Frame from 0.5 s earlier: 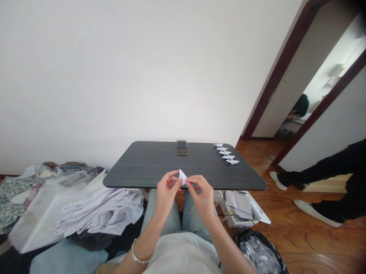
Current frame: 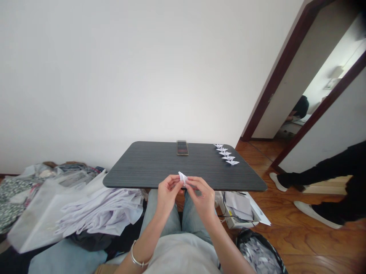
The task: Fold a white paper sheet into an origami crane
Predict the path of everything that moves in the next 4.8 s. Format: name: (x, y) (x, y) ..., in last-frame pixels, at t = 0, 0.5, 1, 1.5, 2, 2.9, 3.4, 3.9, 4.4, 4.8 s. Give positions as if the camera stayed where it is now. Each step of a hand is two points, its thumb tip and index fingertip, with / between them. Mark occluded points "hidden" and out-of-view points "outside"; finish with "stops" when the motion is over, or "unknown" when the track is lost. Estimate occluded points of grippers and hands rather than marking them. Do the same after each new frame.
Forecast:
white paper origami crane: (183, 179) (184, 179) (184, 179) (186, 180) (188, 181) (187, 185) (188, 188) (185, 182) stops
left hand: (185, 182)/(184, 178) (185, 183)/(185, 176) (186, 183)/(186, 178) (185, 182)/(185, 180) (184, 183)/(187, 184) (184, 186)/(186, 184) (185, 187)/(190, 185) (184, 184)/(187, 183) (186, 181)/(182, 187) (183, 179)/(182, 175)
right hand: (188, 186)/(184, 184) (189, 185)/(185, 183) (189, 185)/(185, 182) (191, 183)/(188, 184) (192, 184)/(189, 185) (193, 187)/(189, 188) (192, 186)/(189, 189) (189, 185)/(188, 183) stops

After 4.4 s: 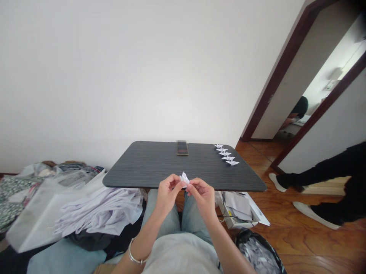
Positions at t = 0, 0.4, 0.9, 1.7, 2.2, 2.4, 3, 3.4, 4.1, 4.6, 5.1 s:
left hand: (186, 181)/(182, 187) (183, 179)/(182, 175) (185, 178)/(183, 182) (183, 176)/(183, 180) (184, 179)/(185, 181) (184, 178)/(184, 182) (183, 179)/(184, 183) (183, 177)/(183, 180) (182, 175)/(182, 173) (186, 181)/(182, 175) (186, 177)/(183, 181)

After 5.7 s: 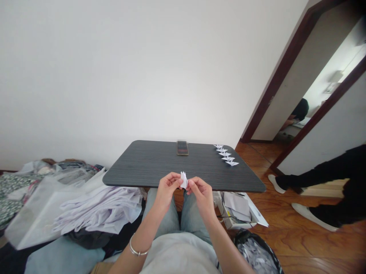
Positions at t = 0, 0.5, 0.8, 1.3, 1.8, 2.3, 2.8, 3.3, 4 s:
white paper origami crane: (184, 180) (186, 184) stops
left hand: (185, 180)/(183, 179) (187, 182)/(188, 182) (190, 184)/(190, 181) (190, 186)/(188, 185) stops
right hand: (189, 182)/(187, 184) (188, 183)/(188, 186) (191, 183)/(191, 187) (190, 183)/(190, 187) (191, 181)/(191, 188) (189, 183)/(191, 188) (190, 183)/(191, 186) (190, 183)/(190, 186) (197, 176)/(194, 181)

